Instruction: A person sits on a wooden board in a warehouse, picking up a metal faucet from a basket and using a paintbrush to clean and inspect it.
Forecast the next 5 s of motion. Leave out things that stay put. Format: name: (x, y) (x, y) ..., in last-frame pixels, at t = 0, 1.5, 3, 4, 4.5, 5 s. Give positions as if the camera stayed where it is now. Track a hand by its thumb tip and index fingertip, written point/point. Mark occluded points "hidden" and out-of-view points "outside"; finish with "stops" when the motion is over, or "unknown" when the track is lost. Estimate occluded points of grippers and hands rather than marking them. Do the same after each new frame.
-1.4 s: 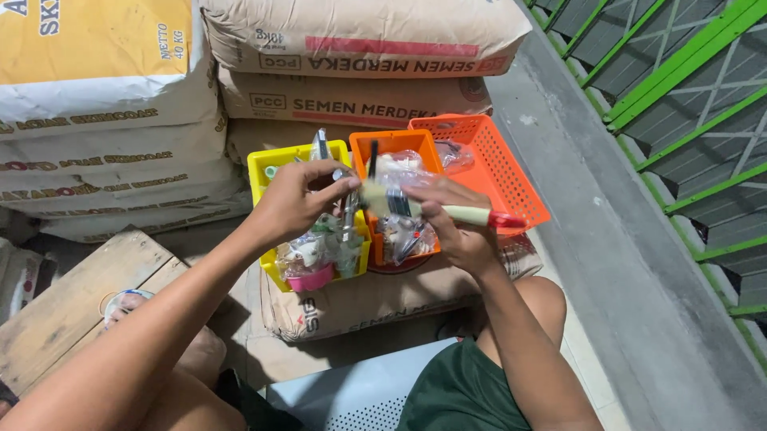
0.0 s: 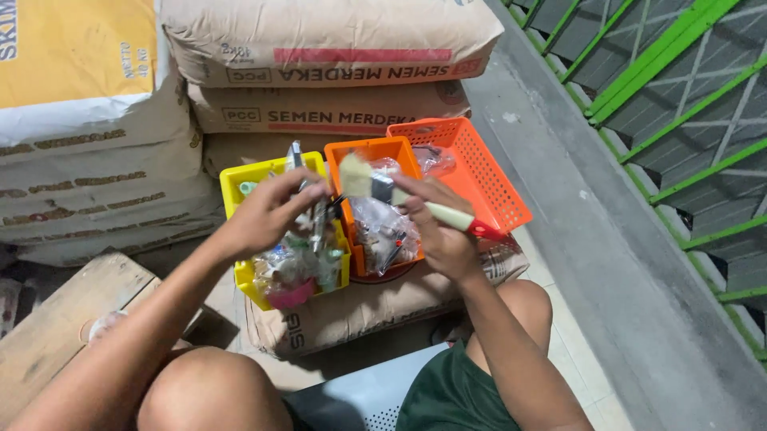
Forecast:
paintbrush with cream and red handle: (419, 202) (398, 223) (428, 189) (386, 223) (402, 234) (409, 212)
metal faucet with black lever: (321, 211) (312, 183) (323, 188) (304, 204) (313, 208) (318, 200)
left hand: (322, 188)/(331, 186) (318, 194)/(314, 172) (322, 199)/(325, 172) (296, 168)/(315, 185) (313, 183)/(322, 204) (321, 201)/(327, 191)
right hand: (409, 199)/(394, 178) (386, 215)/(374, 194) (439, 173)/(418, 169) (380, 226)/(372, 202) (396, 223)/(374, 211) (397, 205)/(388, 182)

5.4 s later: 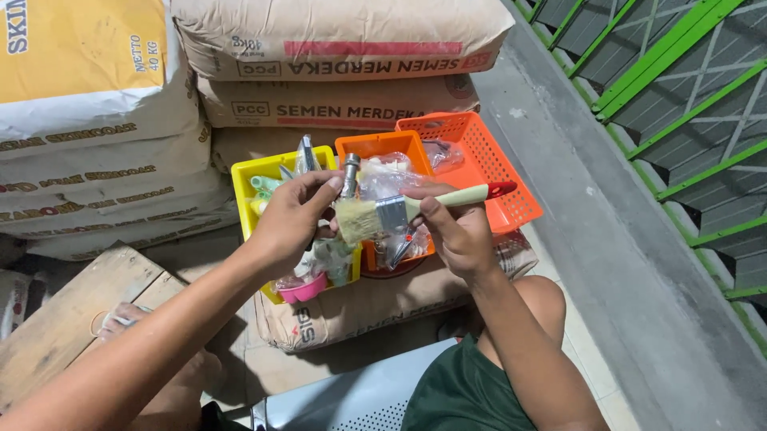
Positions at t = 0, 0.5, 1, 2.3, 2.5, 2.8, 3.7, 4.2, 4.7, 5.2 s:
paintbrush with cream and red handle: (425, 206) (421, 202) (423, 195) (416, 212) (440, 221) (420, 214) (392, 245) (423, 218) (455, 204) (448, 193)
metal faucet with black lever: (345, 192) (325, 189) (337, 192) (340, 191) (357, 214) (342, 199) (387, 212) (381, 200) (362, 205) (356, 204)
left hand: (341, 180)/(348, 177) (312, 185)/(333, 183) (328, 181)/(341, 193) (326, 190)/(346, 209) (328, 193)/(349, 218) (324, 188)/(336, 197) (378, 195)/(378, 196) (356, 160)/(374, 199) (363, 213)/(364, 213) (359, 220)/(358, 207)
right hand: (424, 201)/(408, 189) (421, 196)/(401, 182) (421, 194)/(404, 174) (414, 212)/(399, 199) (442, 210)/(418, 213) (409, 219)/(399, 206) (380, 227)/(383, 244) (397, 205)/(402, 204) (440, 193)/(415, 194) (453, 175)/(426, 177)

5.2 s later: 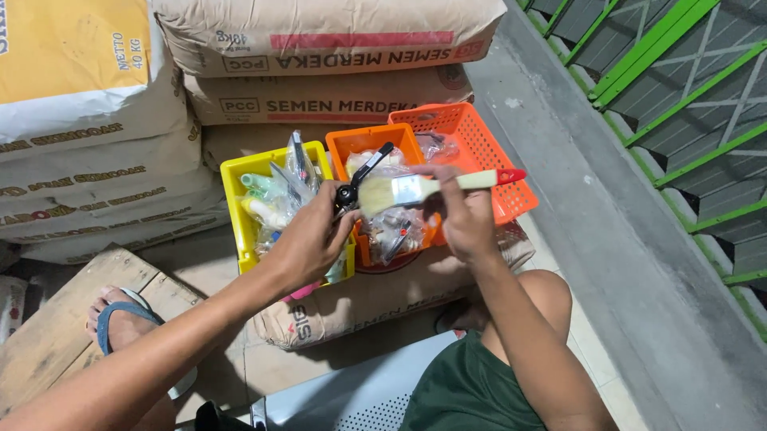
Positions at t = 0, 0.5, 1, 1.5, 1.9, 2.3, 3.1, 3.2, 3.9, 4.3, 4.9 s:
paintbrush with cream and red handle: (440, 184) (443, 178) (425, 191) (429, 198) (420, 203) (422, 201) (420, 205) (421, 202) (421, 213) (414, 231) (411, 229)
metal faucet with black lever: (348, 198) (346, 199) (337, 197) (330, 194) (324, 193) (331, 193) (337, 190) (339, 188) (332, 191) (329, 194) (337, 208)
left hand: (351, 214)/(350, 201) (352, 220)/(346, 209) (353, 211)/(349, 204) (352, 201)/(345, 189) (342, 203)/(338, 184) (344, 206)/(346, 182) (342, 201)/(349, 205) (340, 201)/(351, 202) (328, 195)/(342, 202) (329, 190)/(343, 205) (332, 171)/(347, 199)
right hand: (445, 166)/(417, 168) (450, 161)/(422, 156) (428, 173)/(404, 165) (436, 187)/(415, 170) (412, 196)/(398, 171) (413, 192)/(397, 168) (408, 198)/(397, 170) (413, 196)/(401, 167) (405, 221)/(398, 200) (398, 220)/(395, 202) (406, 226)/(385, 205)

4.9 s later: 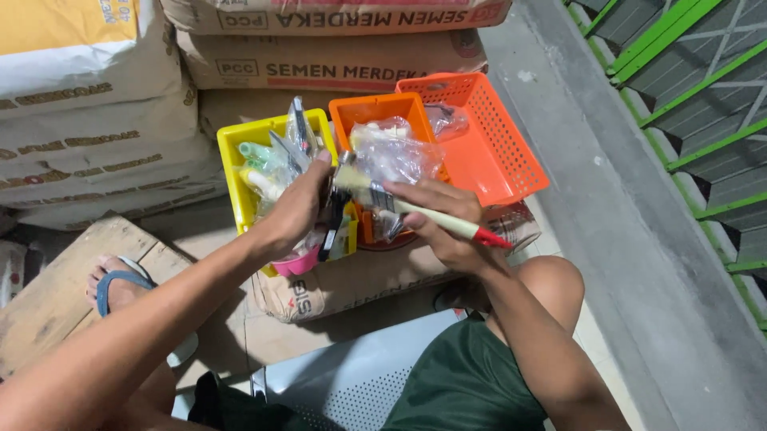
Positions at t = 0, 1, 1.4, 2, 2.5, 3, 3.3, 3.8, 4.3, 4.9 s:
paintbrush with cream and red handle: (418, 211) (443, 194) (452, 181) (455, 184) (442, 188) (447, 195) (446, 188) (439, 195) (432, 203) (430, 204)
metal faucet with black lever: (339, 186) (351, 188) (362, 206) (356, 165) (356, 167) (350, 189) (355, 191) (331, 177) (333, 186) (334, 187)
left hand: (335, 146)/(350, 176) (345, 183)/(360, 195) (366, 193)/(376, 194) (347, 166)/(365, 178) (344, 187)/(357, 174) (358, 209)/(363, 178) (354, 207)/(362, 180) (340, 162)/(345, 191) (332, 153)/(349, 180) (329, 157)/(354, 180)
right hand: (413, 207)/(391, 183) (421, 183)/(406, 176) (440, 170)/(419, 159) (436, 172)/(420, 157) (419, 176)/(410, 158) (431, 187)/(416, 167) (430, 180)/(412, 164) (419, 186)/(400, 175) (414, 195)/(388, 191) (415, 199)/(391, 183)

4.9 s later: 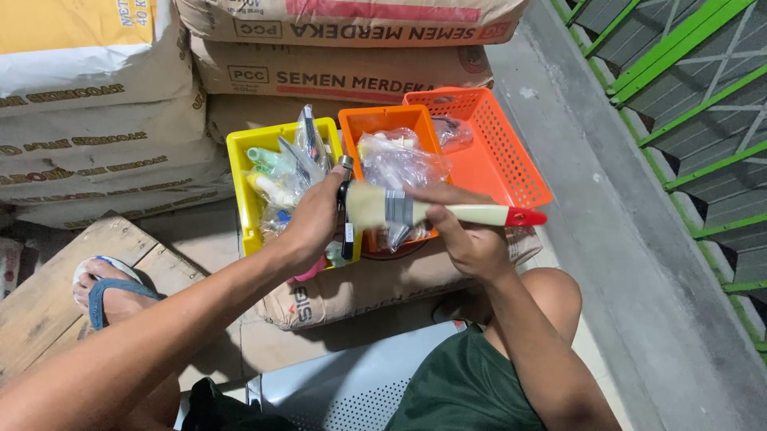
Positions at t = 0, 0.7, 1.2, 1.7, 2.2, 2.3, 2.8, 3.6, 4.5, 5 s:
paintbrush with cream and red handle: (443, 212) (435, 220) (445, 199) (440, 188) (431, 204) (439, 198) (444, 188) (437, 208) (440, 203) (433, 208)
metal faucet with black lever: (345, 192) (350, 196) (354, 197) (354, 200) (350, 186) (354, 186) (378, 196) (348, 188) (360, 180) (360, 177)
left hand: (343, 161)/(365, 186) (344, 175)/(354, 189) (356, 172)/(371, 200) (365, 207)/(356, 199) (358, 181)/(373, 183) (357, 183)/(372, 190) (368, 194)/(375, 198) (345, 159)/(358, 187) (347, 179)/(360, 180) (347, 181)/(357, 179)
right hand: (429, 207)/(405, 190) (416, 220)/(392, 212) (430, 192)/(413, 175) (432, 184)/(421, 148) (420, 200)/(404, 185) (426, 193)/(410, 179) (434, 188)/(421, 174) (436, 196)/(416, 191) (428, 195)/(415, 186) (418, 206)/(409, 194)

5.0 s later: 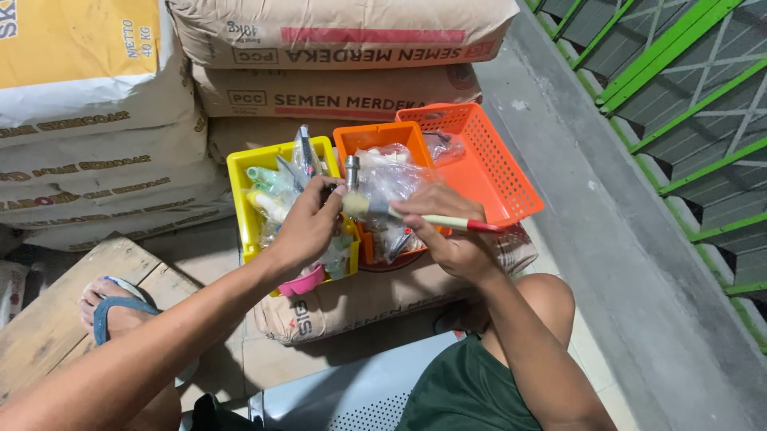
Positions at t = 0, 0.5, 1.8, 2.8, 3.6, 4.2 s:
paintbrush with cream and red handle: (419, 217) (416, 220) (391, 230) (337, 163) (335, 165) (292, 135)
metal faucet with black lever: (351, 189) (359, 191) (401, 212) (438, 184) (415, 205) (469, 148)
left hand: (339, 193)/(349, 191) (344, 189)/(355, 184) (375, 204)/(373, 197) (357, 167)/(366, 162) (352, 170)/(362, 156) (309, 134)/(319, 120)
right hand: (405, 215)/(396, 204) (411, 191)/(399, 174) (399, 184)/(381, 213) (445, 164)/(428, 180) (429, 177)/(426, 198) (471, 166)/(465, 151)

